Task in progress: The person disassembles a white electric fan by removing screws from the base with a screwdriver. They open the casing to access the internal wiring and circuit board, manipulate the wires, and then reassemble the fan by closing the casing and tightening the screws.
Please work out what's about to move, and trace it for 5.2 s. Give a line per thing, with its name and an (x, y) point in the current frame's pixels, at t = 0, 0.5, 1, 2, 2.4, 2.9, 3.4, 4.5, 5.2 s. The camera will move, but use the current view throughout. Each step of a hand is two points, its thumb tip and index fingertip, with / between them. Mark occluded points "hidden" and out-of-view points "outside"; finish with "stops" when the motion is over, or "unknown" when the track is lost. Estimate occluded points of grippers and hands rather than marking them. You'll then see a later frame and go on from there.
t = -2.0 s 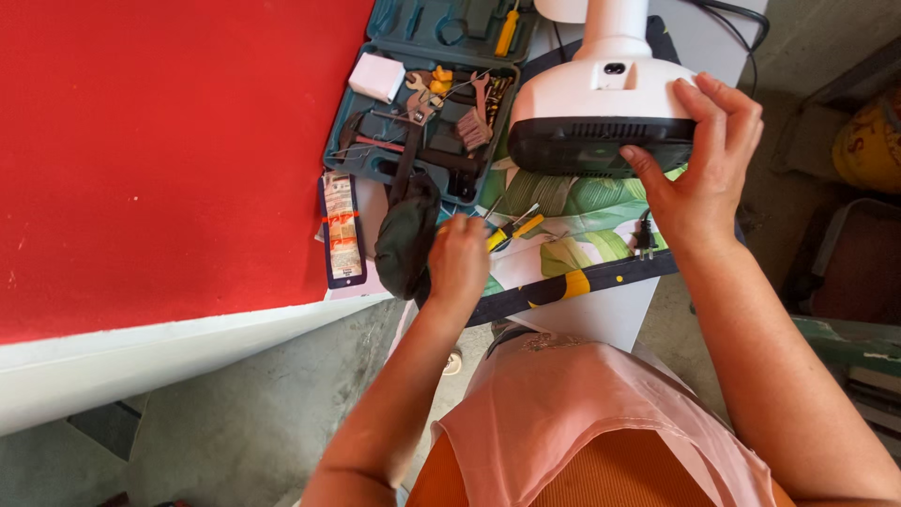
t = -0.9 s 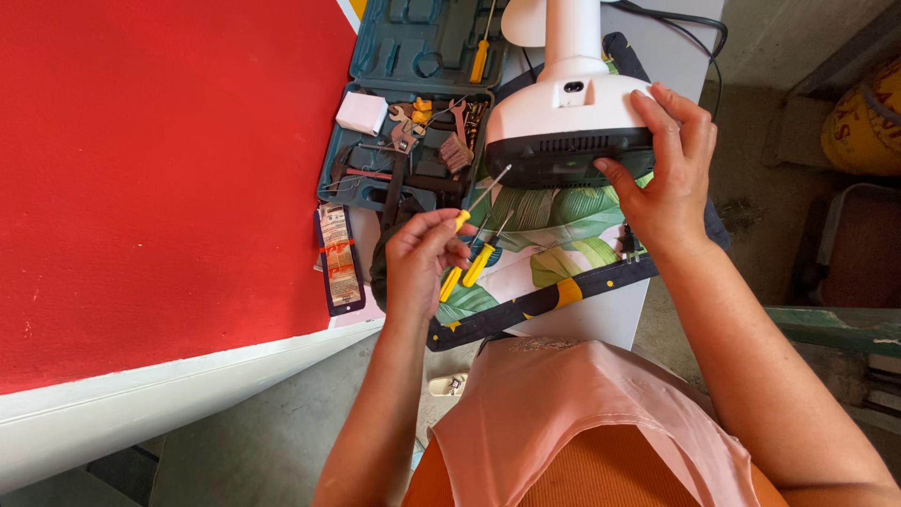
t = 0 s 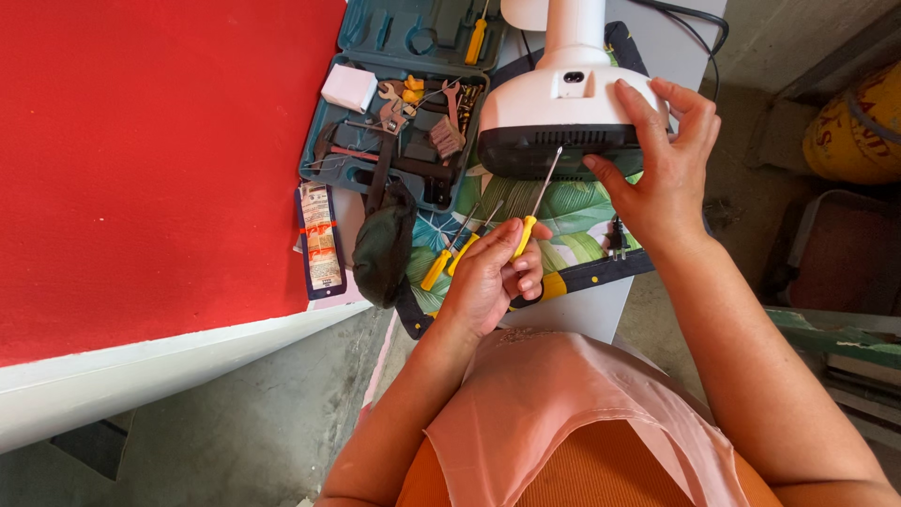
yellow-handled screwdriver: (532, 217) (520, 255) (447, 250) (562, 201) (567, 177) (556, 173) (562, 166) (559, 177) (556, 189)
left hand: (514, 222)/(545, 236) (522, 263)/(518, 263) (441, 253)/(435, 249) (570, 205)/(582, 218) (572, 169)/(593, 176) (572, 170)/(565, 156) (573, 172)/(559, 154) (573, 160)/(570, 162) (567, 188)/(569, 173)
right hand: (592, 161)/(621, 100) (598, 158)/(617, 110) (603, 155)/(662, 86) (590, 147)/(628, 71) (599, 162)/(621, 68) (588, 155)/(609, 58) (587, 159)/(609, 63) (593, 154)/(613, 54) (589, 152)/(613, 52)

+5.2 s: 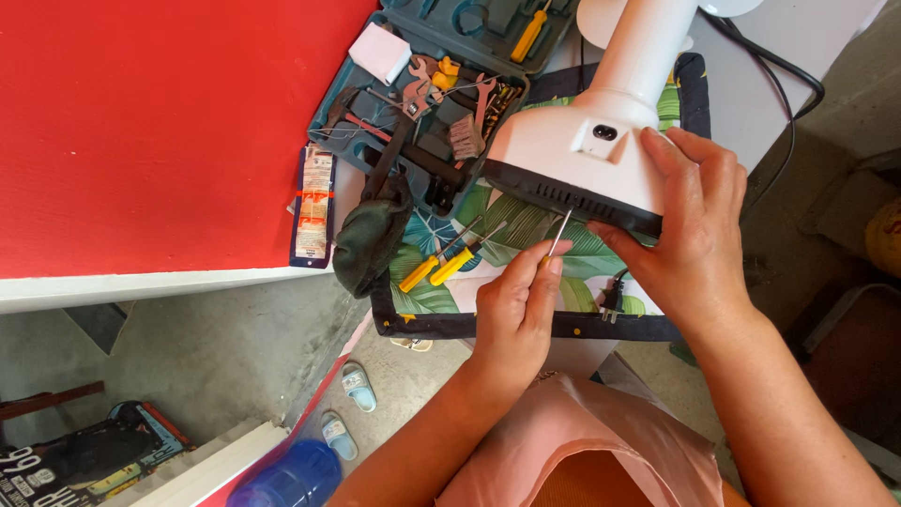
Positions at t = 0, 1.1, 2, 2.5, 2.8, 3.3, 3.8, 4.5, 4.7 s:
white electric fan: (608, 115) (602, 122) (604, 121) (604, 126) (603, 117) (616, 134) (625, 173) (589, 139) (574, 158)
black fan base cover: (570, 201) (566, 203) (565, 203) (578, 211) (579, 206) (589, 233) (508, 266) (514, 221) (525, 256)
yellow-handled screwdriver: (550, 253) (544, 259) (557, 230) (473, 256) (417, 271) stops
left hand: (555, 265)/(566, 247) (549, 270)/(557, 257) (567, 229)/(575, 224) (473, 273)/(471, 257) (466, 197)/(446, 169) (499, 175)/(492, 131) (450, 156)/(498, 139) (517, 260)/(462, 186) (499, 255)/(495, 216)
right hand: (596, 228)/(651, 135) (585, 229)/(648, 141) (591, 230)/(649, 142) (616, 239)/(655, 152) (704, 157)/(688, 142) (607, 62)/(640, 21) (654, 136)/(649, 3) (654, 52)/(657, 42) (616, 80)/(609, 75)

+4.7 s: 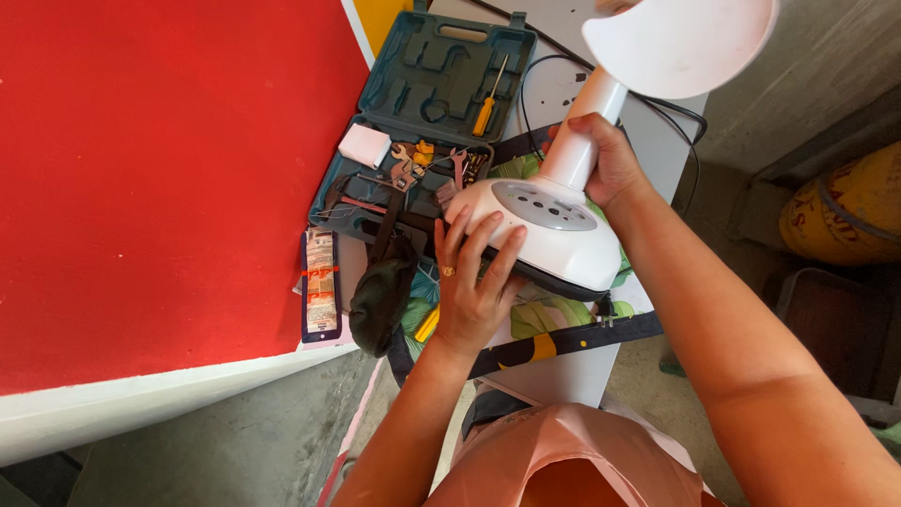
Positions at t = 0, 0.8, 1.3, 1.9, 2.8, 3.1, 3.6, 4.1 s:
white electric fan: (559, 186) (570, 167) (576, 159) (571, 166) (582, 165) stops
black fan base cover: (535, 277) (561, 243) (559, 240) (555, 249) (541, 248) (542, 245) (539, 238) (538, 239)
small black plastic tube: hidden hidden hidden hidden (644, 257) (667, 261) (665, 271) (665, 283)
left hand: (521, 274)/(521, 233) (555, 242)/(564, 208) (547, 251)/(559, 226) (537, 250)/(562, 236) (531, 252)/(555, 236) (531, 250)/(556, 232) stops
right hand: (576, 123)/(566, 123) (603, 205)/(587, 166) (592, 208)/(594, 169) (631, 202)/(618, 173) (636, 275)/(642, 253) (667, 287)/(673, 270) (666, 298)/(673, 283) (686, 295)/(673, 296)

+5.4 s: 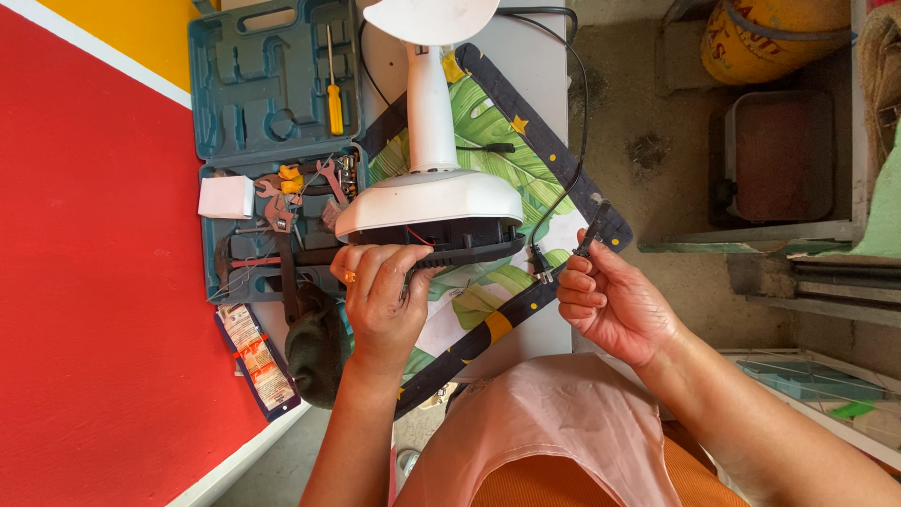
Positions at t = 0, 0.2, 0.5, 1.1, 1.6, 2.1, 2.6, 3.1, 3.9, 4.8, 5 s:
white electric fan: (434, 162) (434, 162) (434, 162) (434, 162) (434, 162) (434, 152) (421, 156) (417, 156) (420, 152) (411, 153) (408, 155)
black fan base cover: (436, 246) (437, 246) (436, 247) (438, 250) (445, 252) (447, 251) (442, 262) (441, 258) (443, 265) (442, 272) (440, 250)
small black plastic tube: (593, 230) (594, 230) (593, 230) (501, 281) stops
left hand: (429, 266)/(427, 250) (429, 267)/(426, 251) (429, 267)/(427, 251) (425, 270)/(425, 257) (422, 278)/(431, 264) (427, 278)/(433, 269) (428, 287)/(437, 278) (436, 287)/(444, 284) (432, 294)/(441, 295) (437, 298)/(445, 297) (437, 281)/(445, 274)
right hand: (592, 236)/(592, 268) (594, 239)/(591, 268) (593, 238)/(588, 267) (511, 293)/(511, 269) (545, 236)/(541, 202) (519, 219)/(504, 170) (476, 227)/(458, 169) (445, 221)/(418, 170) (447, 212)/(418, 164) (448, 235)/(418, 181) (453, 206)/(430, 159)

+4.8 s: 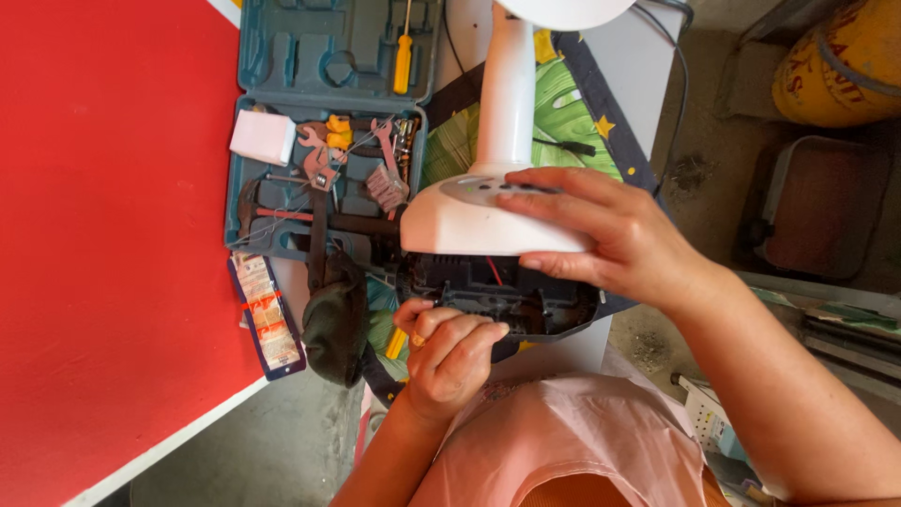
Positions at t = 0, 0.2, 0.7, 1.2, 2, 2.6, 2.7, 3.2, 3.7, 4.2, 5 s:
white electric fan: (503, 163) (494, 161) (490, 174) (503, 162) (508, 175) (511, 170) (509, 170) (504, 174) (510, 182) (508, 163) (506, 151)
black fan base cover: (500, 296) (503, 272) (506, 295) (511, 311) (512, 289) (510, 294) (507, 291) (509, 291) (518, 298) (515, 303) (515, 290)
left hand: (487, 322)/(503, 327) (490, 303)/(508, 302) (506, 302)/(512, 304) (494, 323)/(515, 330) (501, 309)/(518, 308) (510, 312)/(525, 309) (510, 312)/(525, 309) (505, 311)/(525, 309) (509, 314)/(529, 317) (503, 320)/(522, 329) (499, 314)/(518, 323)
right hand: (526, 264)/(505, 196) (532, 230)/(519, 173) (534, 232)/(533, 187) (543, 228)/(543, 172) (533, 260)/(544, 196) (504, 282)/(505, 198) (504, 282)/(507, 199) (506, 272)/(511, 199) (514, 258)/(519, 186) (514, 231)/(516, 167) (512, 223)/(516, 156)

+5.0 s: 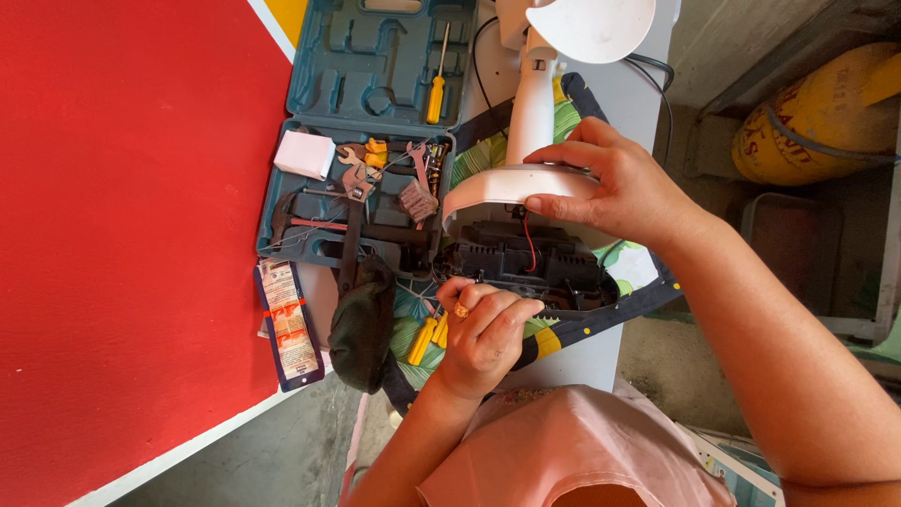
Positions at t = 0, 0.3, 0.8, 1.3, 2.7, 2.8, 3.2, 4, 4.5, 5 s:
white electric fan: (527, 155) (529, 155) (535, 155) (548, 146) (558, 176) stops
black fan base cover: (532, 276) (530, 277) (531, 276) (537, 274) (548, 270) stops
small black plastic tube: (555, 308) (555, 308) (555, 308) (555, 308) (555, 308) (558, 302) (578, 333) (615, 337) (611, 341) (612, 327)
left hand: (515, 302)/(537, 303) (516, 308)/(537, 307) (514, 305)/(536, 304) (509, 300)/(534, 300) (527, 288)/(547, 282) stops
right hand: (532, 213)/(533, 161) (535, 212)/(536, 162) (534, 212)/(533, 166) (523, 219)/(524, 166) (570, 314)/(588, 310) (553, 306)/(575, 300) (586, 338)/(573, 331) (607, 352)/(591, 327) (594, 351)/(585, 333) (595, 335)/(586, 330)

